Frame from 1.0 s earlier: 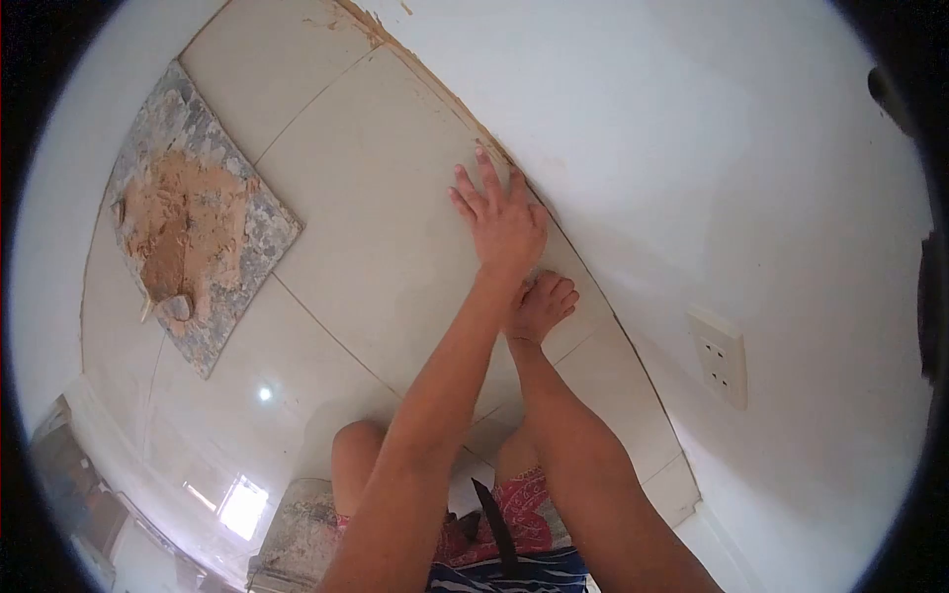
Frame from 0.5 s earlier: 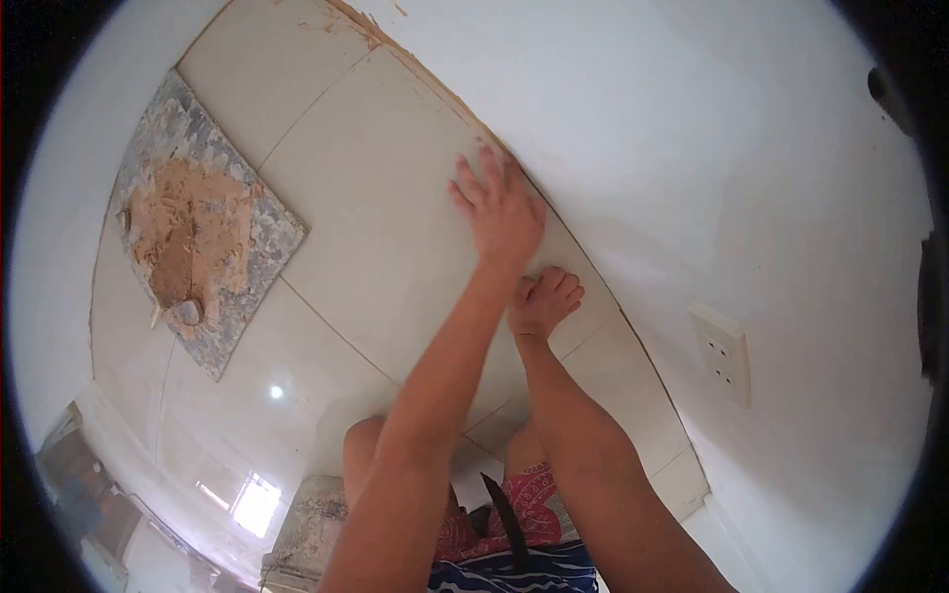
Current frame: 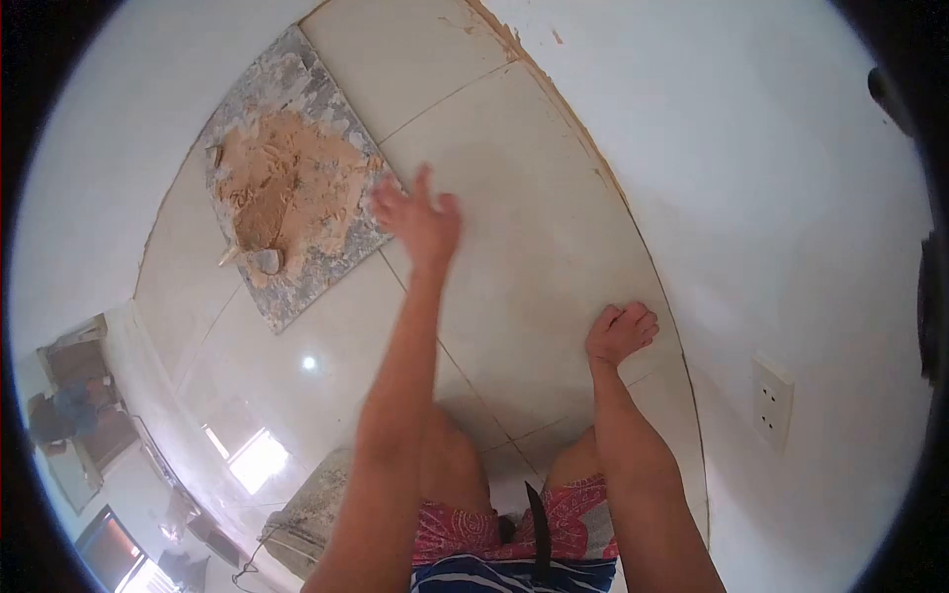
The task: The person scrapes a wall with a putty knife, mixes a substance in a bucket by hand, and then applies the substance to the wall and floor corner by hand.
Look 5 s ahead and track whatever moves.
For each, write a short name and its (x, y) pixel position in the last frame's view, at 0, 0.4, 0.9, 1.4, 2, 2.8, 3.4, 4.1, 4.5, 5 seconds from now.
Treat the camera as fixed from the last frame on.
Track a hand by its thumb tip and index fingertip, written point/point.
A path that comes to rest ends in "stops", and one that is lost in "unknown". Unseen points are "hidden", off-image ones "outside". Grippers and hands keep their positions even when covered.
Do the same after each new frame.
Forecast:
left hand: (443, 199)/(430, 167) (372, 183)/(374, 155) (497, 213)/(507, 186) (621, 235)/(625, 201) (621, 241)/(627, 203) (626, 248)/(626, 214) (358, 222)/(337, 204) (310, 198)/(290, 201) (305, 176)/(282, 202) (355, 163)/(347, 166)

